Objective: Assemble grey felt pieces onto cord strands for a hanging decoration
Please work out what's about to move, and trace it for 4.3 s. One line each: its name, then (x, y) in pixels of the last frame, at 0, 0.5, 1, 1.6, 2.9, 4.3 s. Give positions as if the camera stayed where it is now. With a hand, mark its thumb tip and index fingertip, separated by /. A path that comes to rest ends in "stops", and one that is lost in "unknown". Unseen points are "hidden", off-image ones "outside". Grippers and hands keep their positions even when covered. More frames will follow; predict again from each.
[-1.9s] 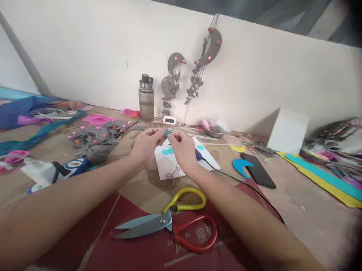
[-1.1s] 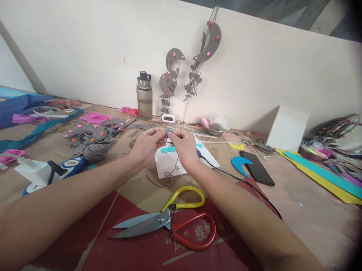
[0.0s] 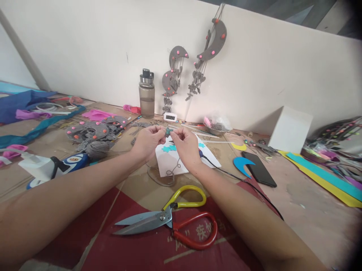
teal and grey felt star on grey cord: (167, 132) (169, 134) (168, 139) (168, 144) stops
left hand: (168, 130)/(166, 134) (168, 135)/(168, 136) (169, 140)/(169, 141) (169, 144)/(169, 144) stops
right hand: (172, 133)/(172, 136) (173, 133)/(175, 135) (171, 139)/(170, 140) (172, 144)/(170, 145) stops

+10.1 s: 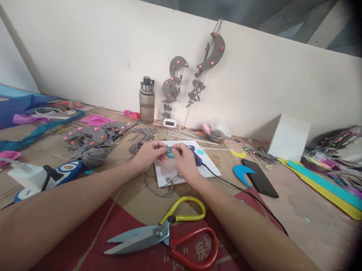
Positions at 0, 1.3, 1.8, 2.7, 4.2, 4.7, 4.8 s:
right hand: (174, 149)/(172, 149) (175, 149)/(174, 145) (172, 150)/(171, 152) (183, 141)/(179, 140) (178, 146)/(175, 150) (178, 149)/(175, 152) (178, 150)/(175, 153)

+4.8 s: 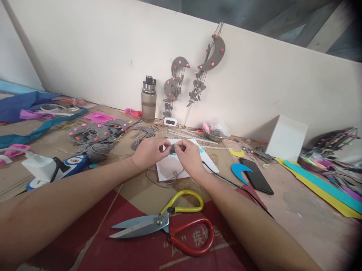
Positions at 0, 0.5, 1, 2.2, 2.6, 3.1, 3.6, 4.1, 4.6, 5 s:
teal and grey felt star on grey cord: (173, 149) (172, 150) (172, 151) (170, 155) (170, 156) (167, 150) (165, 147) (162, 140) (158, 134) (157, 132)
blue hot glue gun: (197, 154) (197, 154) (197, 154) (197, 154) (197, 154) (197, 154) (187, 144) (189, 126) (185, 132) (180, 134)
left hand: (169, 148)/(170, 149) (168, 148)/(168, 150) (169, 149)/(169, 150) (169, 151)/(169, 153) (166, 155)/(165, 159) (163, 147)/(160, 150) (162, 148)/(160, 147) (160, 142)/(157, 143) (157, 138)/(155, 138) (156, 136)/(155, 137)
right hand: (178, 147)/(175, 150) (176, 148)/(174, 151) (177, 148)/(175, 151) (175, 151)/(173, 153) (172, 152)/(170, 153) (188, 140)/(186, 140) (191, 152)/(193, 151) (187, 137)/(189, 133) (181, 142)/(181, 134) (179, 145)/(180, 133)

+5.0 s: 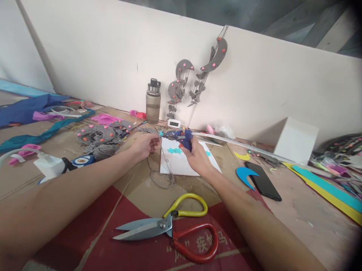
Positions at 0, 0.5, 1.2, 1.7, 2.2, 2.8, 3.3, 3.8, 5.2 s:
teal and grey felt star on grey cord: (161, 134) (162, 134) (161, 134) (161, 133) (168, 135) (175, 142) stops
blue hot glue gun: (184, 136) (183, 137) (183, 137) (189, 136) (194, 145) (198, 147) stops
left hand: (160, 138)/(159, 139) (162, 138)/(160, 140) (162, 138)/(160, 139) (160, 138)/(158, 139) (166, 137)/(163, 140) (171, 142)/(170, 143) (175, 140)/(172, 142) (178, 140)/(172, 143) (179, 144)/(174, 145)
right hand: (183, 147)/(184, 135) (183, 147)/(183, 138) (183, 149)/(183, 140) (186, 144)/(186, 139) (196, 149)/(197, 152) (173, 147)/(178, 144) (181, 144)/(179, 145) (180, 143)/(178, 150) (181, 140)/(175, 150)

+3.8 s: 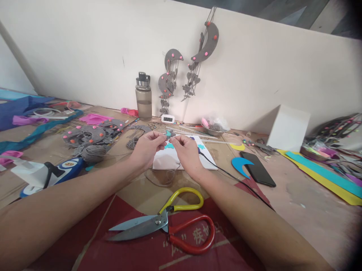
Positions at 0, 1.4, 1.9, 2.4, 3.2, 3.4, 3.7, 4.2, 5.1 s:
teal and grey felt star on grey cord: (169, 134) (169, 136) (169, 137) (171, 137) (165, 139) (164, 137) (164, 137) (168, 137) (169, 142)
left hand: (169, 136)/(164, 139) (170, 139)/(166, 140) (171, 141)/(166, 141) (172, 142)/(170, 142) (168, 144)/(165, 140) (164, 142)/(162, 137) (164, 142)/(161, 135) (172, 141)/(166, 139) (170, 145)/(168, 145)

